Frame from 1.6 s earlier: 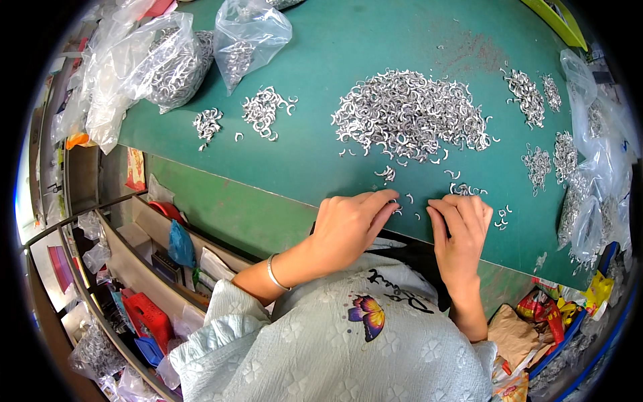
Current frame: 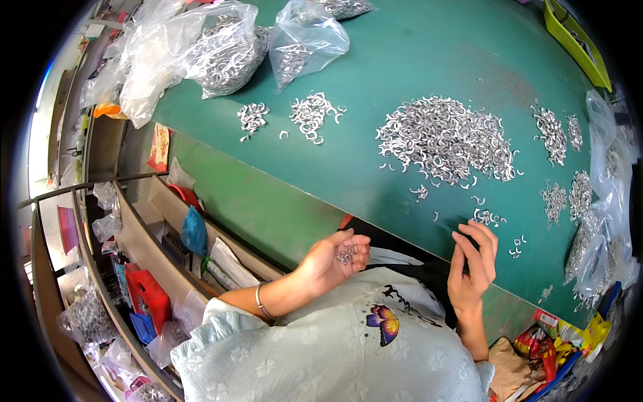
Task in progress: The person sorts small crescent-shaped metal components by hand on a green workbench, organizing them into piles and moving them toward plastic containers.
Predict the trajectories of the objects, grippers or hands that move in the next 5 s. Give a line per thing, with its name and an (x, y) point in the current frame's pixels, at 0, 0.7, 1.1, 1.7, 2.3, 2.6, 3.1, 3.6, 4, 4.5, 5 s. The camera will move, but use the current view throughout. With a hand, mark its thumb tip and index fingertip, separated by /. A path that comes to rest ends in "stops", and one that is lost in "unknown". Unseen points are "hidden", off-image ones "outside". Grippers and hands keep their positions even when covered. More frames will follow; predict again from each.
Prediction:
handful of small metal crescents: (346, 255) (435, 154) (530, 109) hidden hidden hidden hidden hidden hidden hidden hidden
small metal crescent: hidden hidden hidden hidden hidden hidden hidden hidden (490, 253) (570, 290) hidden
left hand: (357, 231)/(368, 239) (442, 142)/(454, 136) (536, 92)/(539, 104) (583, 94)/(576, 102) (484, 183)/(512, 175) (421, 191)/(453, 177) (455, 225)/(465, 215) (456, 224)/(464, 218) (475, 255)/(490, 245) (463, 229)/(482, 217) (460, 237)/(475, 228)
right hand: (456, 245)/(455, 234) (489, 249)/(490, 242) (500, 255)/(505, 246) (490, 258)/(498, 246) (497, 248)/(509, 236) (460, 255)/(483, 226) (472, 253)/(488, 229) (478, 253)/(489, 238) (491, 258)/(501, 255) (569, 292)/(570, 292) (544, 273)/(549, 267)

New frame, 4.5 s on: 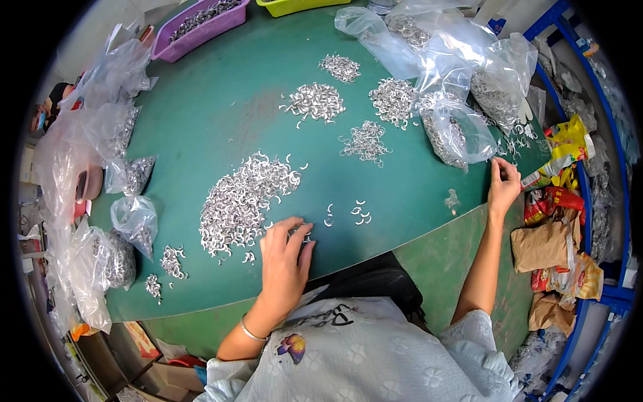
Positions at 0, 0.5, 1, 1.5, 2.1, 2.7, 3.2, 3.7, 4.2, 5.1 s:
left hand: (310, 245)/(309, 226) (317, 251)/(318, 236) (301, 251)/(302, 233) (335, 232)/(328, 216) (322, 235)/(321, 222) (313, 239)/(309, 227) (311, 242)/(309, 229) (298, 245)/(296, 233) (284, 236)/(281, 225) (300, 253)/(295, 240)
right hand: (494, 161)/(495, 160) (418, 197)/(415, 189) (343, 211)/(338, 203) (341, 218)/(336, 210) (356, 210)/(354, 205) (353, 194)/(346, 190) (467, 117)/(461, 110) (490, 30)/(488, 27) outside (340, 226)/(336, 216)

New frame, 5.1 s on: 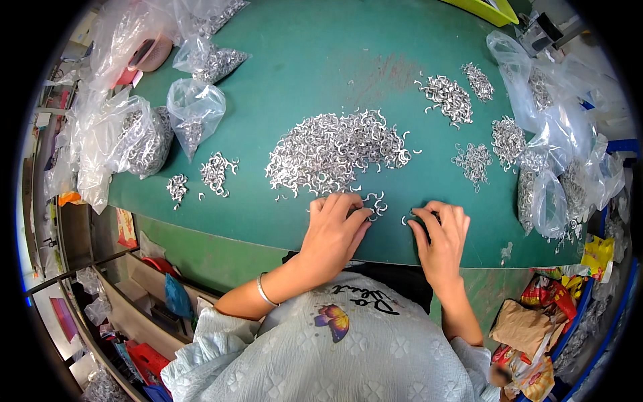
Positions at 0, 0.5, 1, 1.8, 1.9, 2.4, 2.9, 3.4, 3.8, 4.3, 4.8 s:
left hand: (364, 228)/(371, 214) (367, 230)/(374, 218) (374, 248)/(382, 230) (415, 232)/(429, 216) (392, 228)/(402, 209) (370, 228)/(379, 211) (362, 237)/(371, 220) (354, 227)/(354, 201) (347, 226)/(352, 209) (353, 229)/(358, 211) (353, 233)/(357, 212)
right hand: (414, 223)/(418, 212) (480, 182)/(481, 176) (407, 225)/(411, 219) (444, 224)/(447, 212) (429, 227)/(432, 213) (404, 221)/(389, 194) (387, 232)/(384, 199) (407, 234)/(405, 205) (394, 246)/(394, 209) (402, 234)/(407, 200) (404, 242)/(408, 208)

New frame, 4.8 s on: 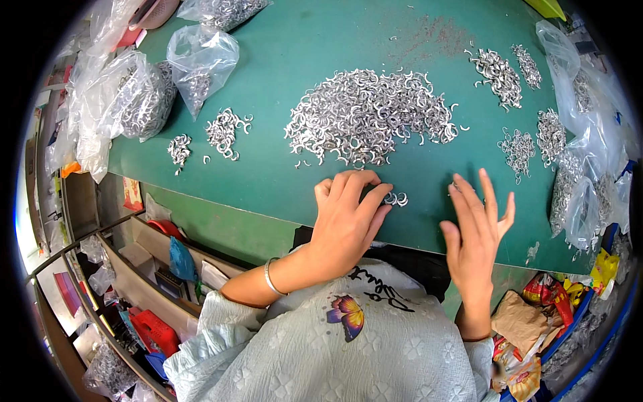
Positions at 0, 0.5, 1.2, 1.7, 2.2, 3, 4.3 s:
handful of small metal crescents: (396, 199) (387, 198) (390, 203) hidden hidden (372, 201) (379, 204)
left hand: (382, 210)/(391, 187) (377, 208)/(389, 190) (385, 216)/(390, 207) (369, 205)/(376, 190) (369, 204)/(378, 191) (362, 208)/(367, 188) (351, 215)/(353, 198)
right hand: (436, 226)/(446, 190) (413, 232)/(415, 198) (435, 218)/(438, 196) (385, 256)/(386, 207) (418, 274)/(433, 228) (389, 249)/(408, 192) (383, 249)/(387, 201)

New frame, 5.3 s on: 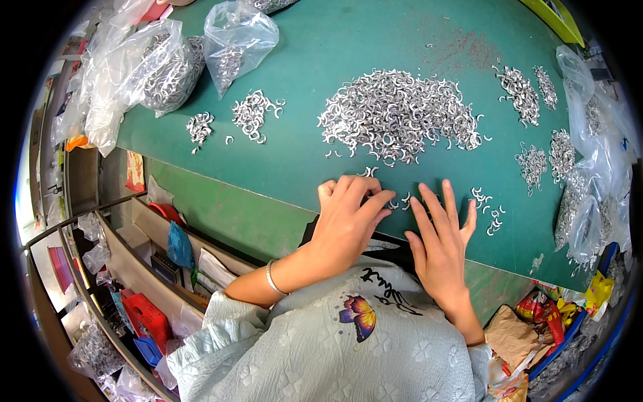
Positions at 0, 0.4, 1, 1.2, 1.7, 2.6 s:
left hand: (384, 213)/(389, 200) (381, 211)/(388, 196) (387, 218)/(393, 199) (393, 227)/(400, 214) (383, 230)/(401, 244) (488, 210)/(492, 199)
right hand: (409, 235)/(413, 202) (399, 237)/(400, 200) (407, 248)/(417, 203) (403, 248)/(416, 202) (394, 251)/(393, 210) (501, 244)/(512, 226)

